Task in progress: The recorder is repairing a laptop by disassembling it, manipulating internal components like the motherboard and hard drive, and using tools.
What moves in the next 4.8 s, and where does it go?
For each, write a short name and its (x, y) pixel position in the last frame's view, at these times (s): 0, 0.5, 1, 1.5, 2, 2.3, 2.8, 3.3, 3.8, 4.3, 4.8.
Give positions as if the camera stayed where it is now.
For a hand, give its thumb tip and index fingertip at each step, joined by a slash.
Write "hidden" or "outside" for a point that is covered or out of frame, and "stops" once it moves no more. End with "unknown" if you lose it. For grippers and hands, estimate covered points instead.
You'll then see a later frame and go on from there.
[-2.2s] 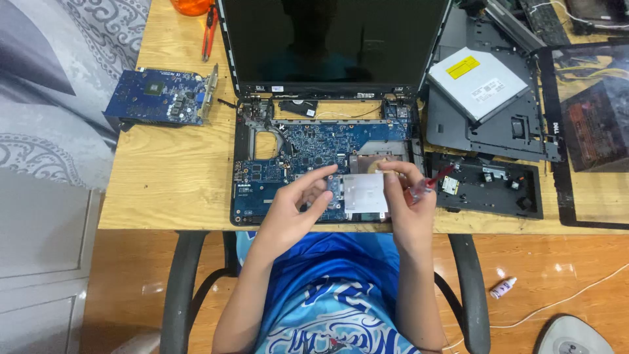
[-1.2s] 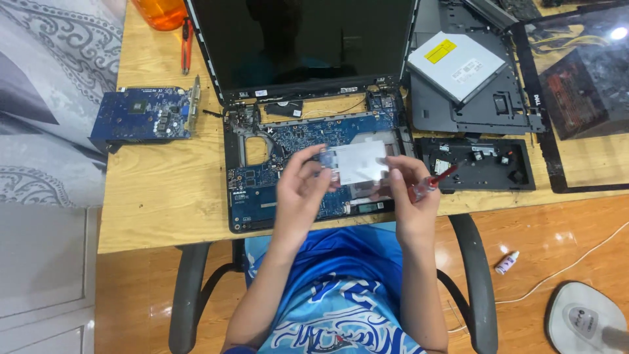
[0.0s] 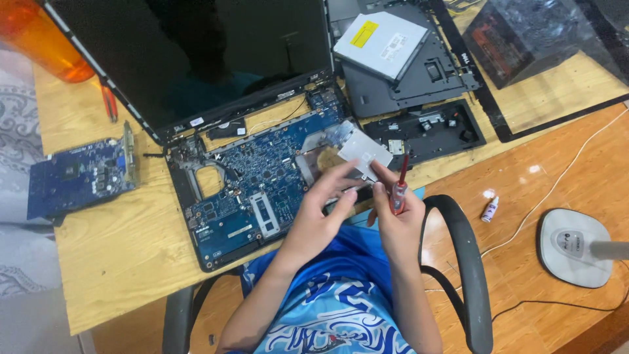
silver card reader module with small blue board: (362, 150) (393, 100) (385, 57) stops
red-handled screwdriver: (398, 197) (415, 146) (387, 163) (327, 173) (320, 196) (324, 196) (333, 196) (325, 194) (325, 196) stops
thin red screwdriver shaft bit: (404, 167) (427, 122) (387, 131) (294, 138) (282, 179) (286, 177) (299, 171) (292, 172) (289, 175) stops
left hand: (355, 196)/(357, 161) (386, 166)/(386, 132) (333, 189)/(330, 163) (251, 192)/(228, 166) (212, 207)/(199, 187) (215, 207)/(198, 189) (234, 203)/(213, 177) (243, 199)/(229, 177) (218, 203)/(197, 183) (146, 234)/(136, 212) (196, 217)/(188, 202)
right hand: (377, 185)/(377, 165) (393, 133)/(408, 108) (370, 153)/(389, 136) (312, 175)/(317, 147) (307, 196)/(311, 186) (310, 196)/(315, 185) (320, 194)/(322, 187) (313, 194)/(315, 187) stops

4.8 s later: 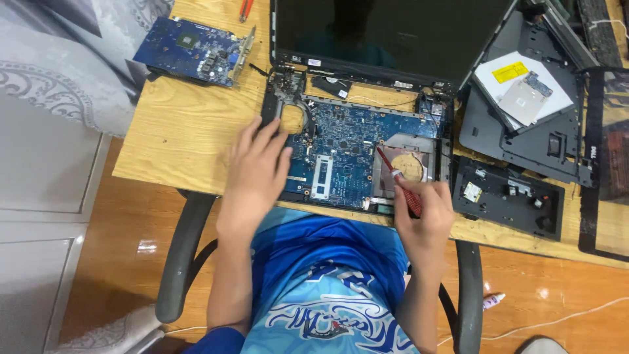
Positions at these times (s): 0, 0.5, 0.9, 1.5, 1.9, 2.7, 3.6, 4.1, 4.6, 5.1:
red-handled screwdriver: (408, 195) (408, 196) (410, 199) (353, 170) (331, 79) (313, 75) (343, 78) (317, 84) (323, 84) (311, 89)
thin red screwdriver shaft bit: (385, 160) (386, 161) (386, 161) (320, 141) (299, 92) (289, 93) (245, 110) (246, 114) (266, 126) (265, 129)
open, partly disassembled laptop: (362, 86) (362, 86) (362, 86) (362, 86) (360, 89) (348, 97) (335, 87) stops
left hand: (288, 150)/(285, 133) (300, 151)/(290, 135) (306, 152)/(304, 140) (301, 142)/(299, 122) (310, 150)/(304, 122) (300, 152)/(294, 142) (260, 115)/(251, 105) (256, 112)/(247, 113) (278, 127)/(272, 121) (277, 125)/(274, 114)
right hand: (397, 188)/(404, 183) (397, 190)/(405, 185) (399, 190)/(405, 185) (339, 175)/(345, 157) (315, 81)/(317, 73) (297, 78)/(301, 79) (334, 70)/(329, 74) (316, 76)/(302, 82) (321, 76)/(308, 83) (295, 96)/(295, 94)

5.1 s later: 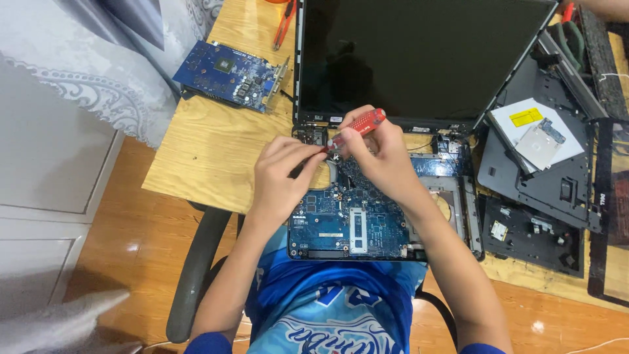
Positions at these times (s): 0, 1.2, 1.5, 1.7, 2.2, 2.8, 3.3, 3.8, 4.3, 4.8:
red-handled screwdriver: (360, 127) (347, 101) (345, 101) (344, 101) (341, 99) (337, 107) (336, 101) (329, 108) (327, 113) (336, 106)
thin red screwdriver shaft bit: (310, 159) (328, 135) (329, 135) (327, 134) (325, 133) (323, 135) hidden hidden hidden hidden
left hand: (321, 156)/(320, 146) (304, 145)/(307, 133) (309, 150)/(310, 137) (308, 150)/(312, 138) (310, 150)/(315, 138) (315, 148)/(314, 138) (320, 137)/(320, 128) (315, 142)/(315, 132) (317, 145)/(315, 136) (320, 143)/(321, 133)
right hand: (344, 133)/(343, 129) (339, 113)/(357, 75) (336, 114)/(353, 77) (336, 112)/(353, 76) (334, 112)/(343, 74) (331, 119)/(334, 83) (328, 111)/(326, 83) (320, 110)/(321, 84) (318, 111)/(323, 97) (317, 109)/(334, 87)

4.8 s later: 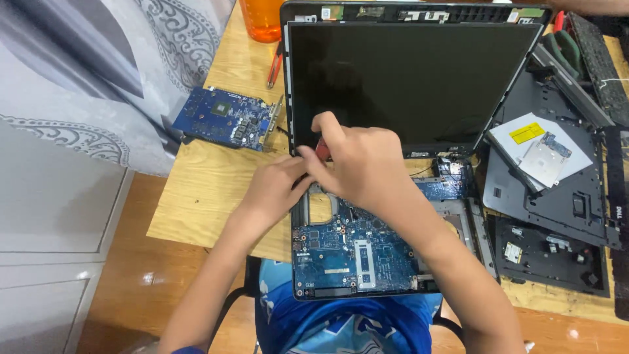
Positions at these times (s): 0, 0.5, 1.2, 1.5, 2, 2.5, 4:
right hand: (305, 152)/(318, 131) (310, 147)/(306, 126) (298, 156)/(302, 119) (299, 153)/(306, 129) (307, 163)/(295, 124) (309, 153)/(304, 130) (306, 165)/(297, 130)

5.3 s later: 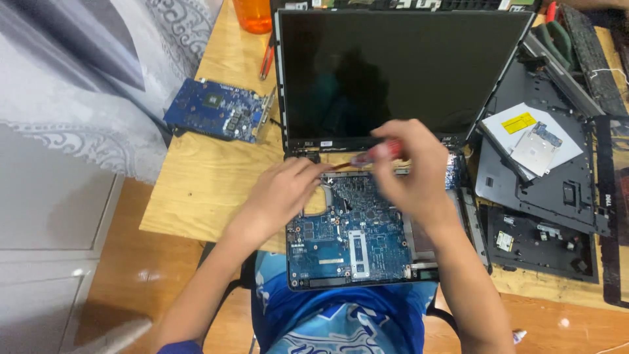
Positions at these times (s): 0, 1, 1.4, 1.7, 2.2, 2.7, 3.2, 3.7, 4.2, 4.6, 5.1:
red-handled screwdriver: (381, 153) (341, 116) (330, 132) (328, 133) (317, 138) (312, 138) (343, 126) (335, 130) (327, 136) (327, 138) (320, 142)
thin red screwdriver shaft bit: (338, 166) (309, 151) (304, 158) (303, 161) (302, 162) (299, 162) (261, 156) (263, 161) (270, 167) (276, 173) (291, 172)
left hand: (318, 183)/(328, 164) (288, 178)/(289, 166) (290, 183)/(293, 163) (290, 180)/(291, 165) (293, 175)/(294, 160) (295, 169)/(296, 156) (273, 154)/(264, 151) (273, 159)/(265, 158) (285, 166)/(282, 158) (291, 169)/(289, 159) (298, 174)/(298, 163)
right hand: (379, 144)/(379, 133) (329, 121)/(334, 112) (320, 138)/(324, 125) (318, 139)/(324, 126) (304, 146)/(311, 132) (300, 148)/(304, 135) (343, 121)/(335, 121) (339, 122)/(326, 123) (324, 134)/(315, 133) (319, 139)/(315, 136) (307, 153)/(307, 145)

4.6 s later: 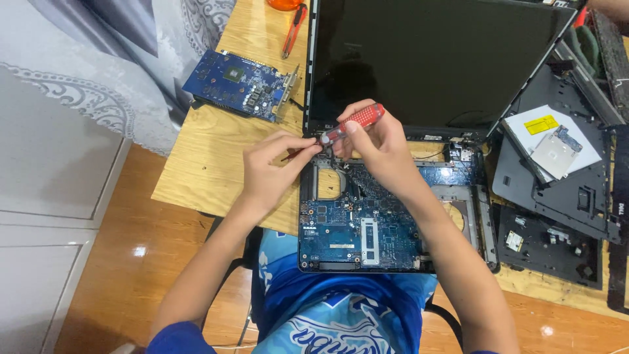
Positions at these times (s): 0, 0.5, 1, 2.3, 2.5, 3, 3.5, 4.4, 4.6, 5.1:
red-handled screwdriver: (356, 122) (349, 125) (329, 108) (329, 116) (335, 123) hidden hidden (323, 134) hidden hidden
thin red screwdriver shaft bit: (300, 152) (315, 153) (318, 145) hidden hidden hidden hidden hidden hidden hidden
left hand: (315, 151)/(313, 140) (320, 157)/(321, 145) (312, 146)/(315, 133) (316, 151)/(317, 142) (319, 151)/(316, 146) (317, 157)/(314, 146) (319, 160)/(317, 148) (315, 160)/(315, 156) (316, 159)/(318, 151) (317, 161)/(311, 155)
right hand: (348, 122)/(343, 119) (334, 134)/(335, 127) (316, 121)/(324, 113) (314, 125)/(327, 100) (325, 128)/(325, 108) (317, 136)/(328, 126) (307, 130)/(324, 126) (307, 139)/(321, 118) (313, 140)/(315, 111) (310, 139)/(323, 118)

